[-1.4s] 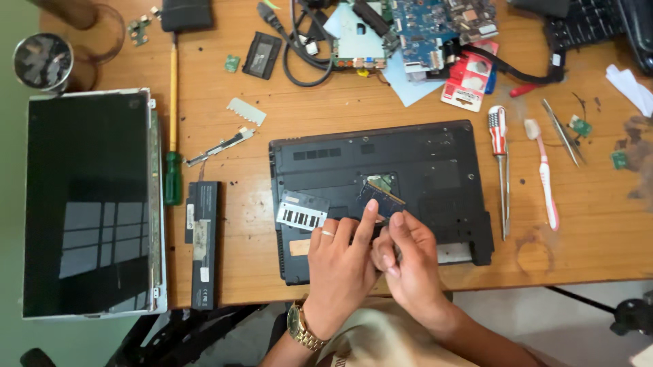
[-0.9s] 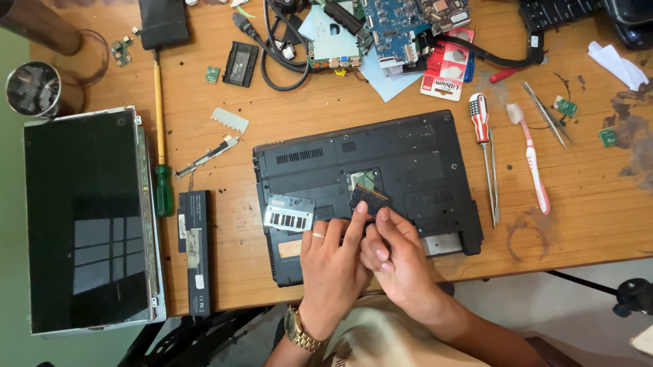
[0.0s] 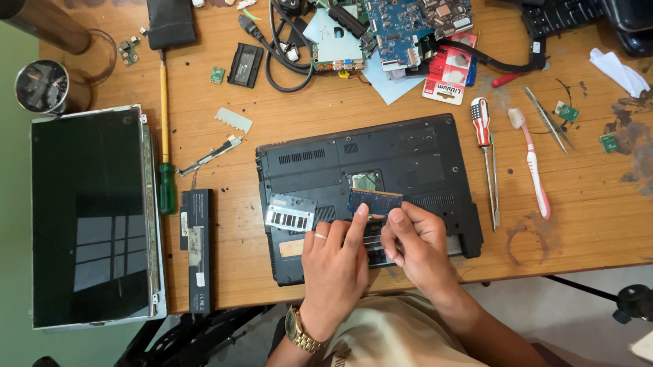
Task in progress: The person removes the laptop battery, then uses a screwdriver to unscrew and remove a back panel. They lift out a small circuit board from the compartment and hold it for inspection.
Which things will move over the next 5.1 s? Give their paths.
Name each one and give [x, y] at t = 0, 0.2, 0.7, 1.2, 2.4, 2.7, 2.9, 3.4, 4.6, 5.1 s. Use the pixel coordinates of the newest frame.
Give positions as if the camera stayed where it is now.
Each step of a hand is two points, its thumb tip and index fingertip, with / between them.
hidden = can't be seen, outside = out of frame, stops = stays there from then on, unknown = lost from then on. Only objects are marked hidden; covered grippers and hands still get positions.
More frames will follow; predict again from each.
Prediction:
small blue RAM circuit board: [375, 202] [377, 202] [375, 202] [388, 209] [384, 216] [377, 211] [373, 211] [372, 211] [381, 208] [381, 212]
left hand: [356, 241]/[362, 201] [357, 242]/[363, 201] [362, 239]/[359, 198] [384, 223]/[374, 212] [374, 219]/[371, 233] [369, 216]/[367, 228] [370, 217]/[367, 230] [367, 216]/[367, 226] [279, 279]/[286, 272] [321, 249]/[319, 239]
right hand: [397, 210]/[378, 223] [398, 210]/[380, 224] [388, 221]/[371, 219] [402, 223]/[383, 225] [395, 252]/[388, 256] [396, 257]/[393, 258] [397, 248]/[403, 225] [389, 242]/[400, 204] [395, 221]/[394, 192] [397, 225]/[395, 195]

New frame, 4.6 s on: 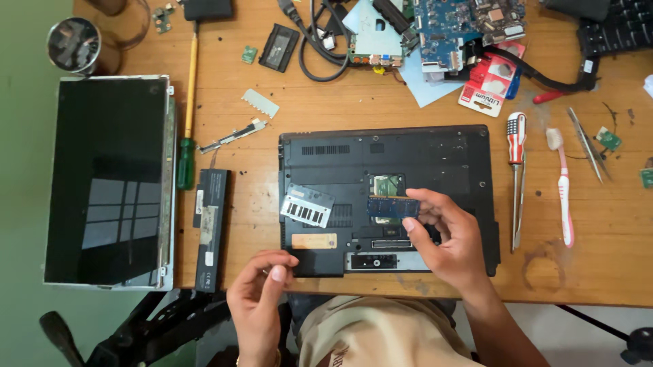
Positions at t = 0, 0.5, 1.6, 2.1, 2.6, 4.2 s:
small blue RAM circuit board: [393, 208] [392, 212] [389, 212] [401, 202] [406, 192] [394, 178]
left hand: [282, 267]/[289, 261] [328, 243]/[327, 232] [22, 343]/[13, 328] unknown
right hand: [406, 223]/[408, 194] [407, 227]/[409, 197] [395, 225]/[399, 195] [409, 213]/[417, 186] [409, 193]/[412, 168] [402, 190]/[406, 165]

